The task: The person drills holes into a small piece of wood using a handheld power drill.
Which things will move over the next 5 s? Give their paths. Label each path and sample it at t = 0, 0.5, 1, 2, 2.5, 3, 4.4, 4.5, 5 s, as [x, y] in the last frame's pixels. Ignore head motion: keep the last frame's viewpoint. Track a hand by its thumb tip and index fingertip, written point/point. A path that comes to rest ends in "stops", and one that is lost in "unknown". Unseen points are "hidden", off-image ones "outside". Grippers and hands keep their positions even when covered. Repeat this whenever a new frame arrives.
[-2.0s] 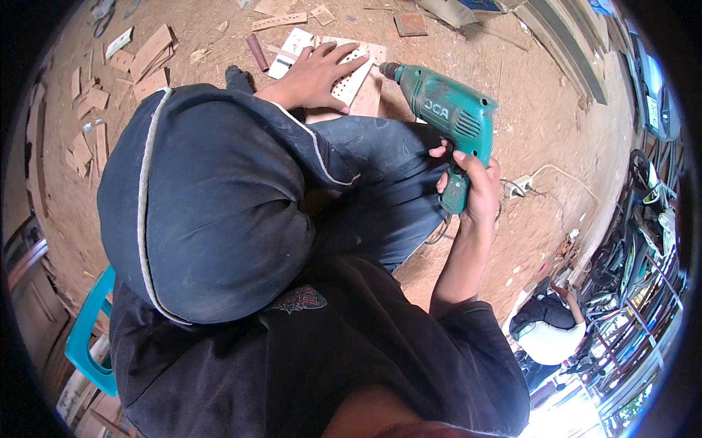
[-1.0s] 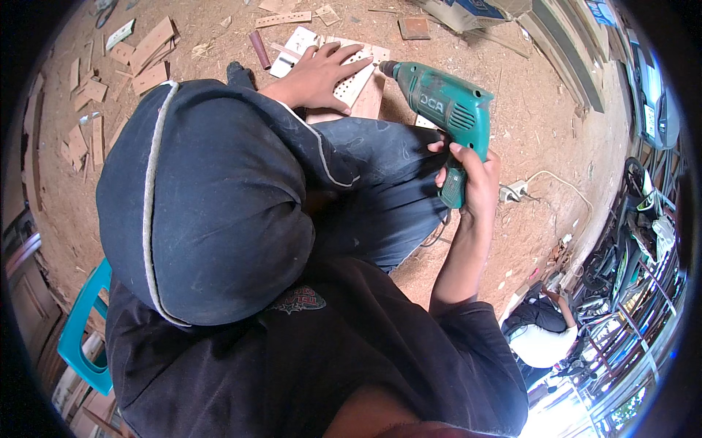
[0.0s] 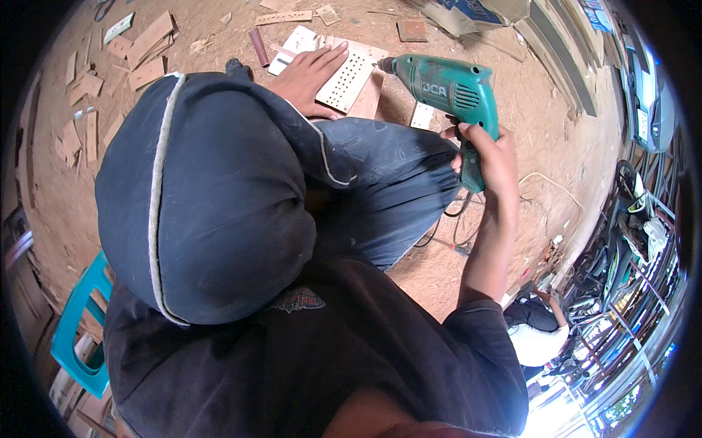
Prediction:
teal power drill: [450, 90] [441, 63] [435, 53] [425, 49] [423, 48] [422, 47] [416, 54] stops
right hand: [463, 125]/[455, 126] [468, 100]/[469, 95] [473, 89]/[470, 75] [472, 84]/[473, 70] [470, 84]/[474, 69] [467, 80]/[470, 65] [448, 80]/[450, 79] stops

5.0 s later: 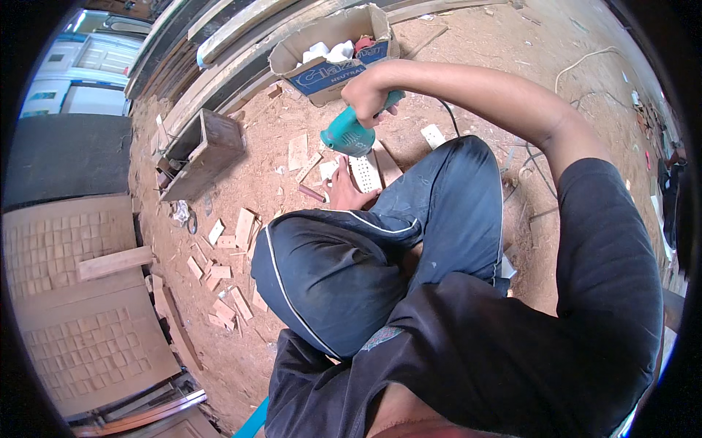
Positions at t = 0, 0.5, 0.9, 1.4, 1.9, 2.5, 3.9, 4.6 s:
teal power drill: [352, 130] [352, 131] [350, 131] [350, 131] [346, 129] [438, 72] [447, 87] [446, 89]
small perforated wood piece: [364, 172] [367, 172] [366, 173] [367, 173] [365, 171] [367, 171] [330, 168] [350, 168]
left hand: [379, 192]/[338, 157] [381, 193]/[341, 157] [382, 192]/[343, 157] [381, 193]/[343, 158] [380, 192]/[342, 157] [361, 198]/[338, 174] [323, 188]/[342, 200] [355, 192]/[361, 198]
right hand: [382, 121]/[385, 117] [381, 121]/[385, 116] [380, 120]/[383, 114] [378, 118]/[381, 113] [375, 115]/[379, 105] [451, 85]/[447, 89] [461, 98]/[449, 96] [461, 99]/[449, 97]

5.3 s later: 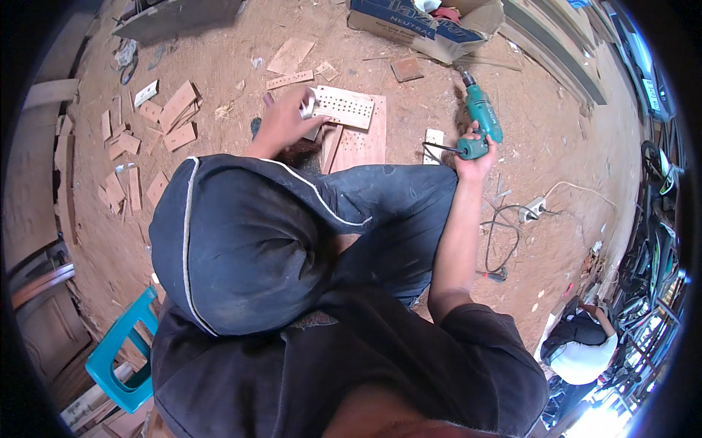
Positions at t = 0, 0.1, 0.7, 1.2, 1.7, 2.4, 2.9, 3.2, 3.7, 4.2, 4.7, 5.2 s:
teal power drill: [482, 114] [481, 114] [488, 118] [457, 143] [433, 148] [428, 146] [427, 145] [427, 143] [426, 139] [427, 122] [422, 121] [415, 121]
left hand: [327, 121]/[313, 99] [324, 120]/[314, 78] [334, 127]/[322, 86] stops
right hand: [489, 137]/[475, 121] [489, 135]/[475, 121] [506, 156]/[490, 136] [477, 194]/[464, 174] [453, 198]/[441, 185] [449, 195]/[438, 185] [449, 194]/[439, 183] [451, 194]/[439, 183] [451, 187]/[442, 178] [455, 164]/[452, 154] [450, 161]/[450, 154] [446, 163]/[447, 157]

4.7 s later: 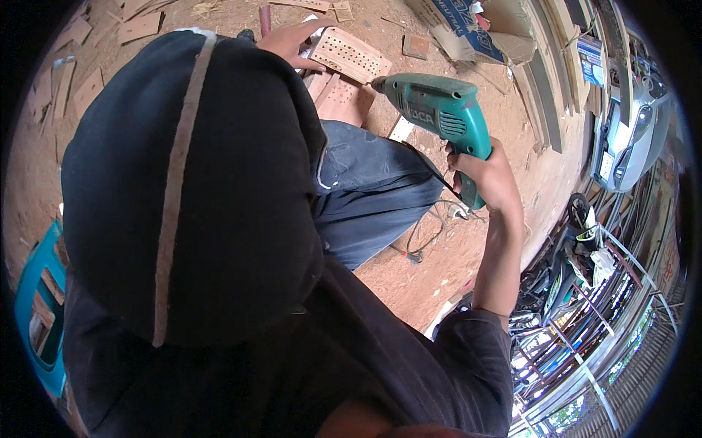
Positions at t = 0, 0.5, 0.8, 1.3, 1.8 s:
teal power drill: [441, 111] [434, 107] [433, 107] [425, 103] [419, 104]
right hand: [453, 159]/[452, 151] [449, 160]/[449, 153] [450, 159]/[448, 152] [443, 153]/[443, 147] [436, 150]/[439, 148]

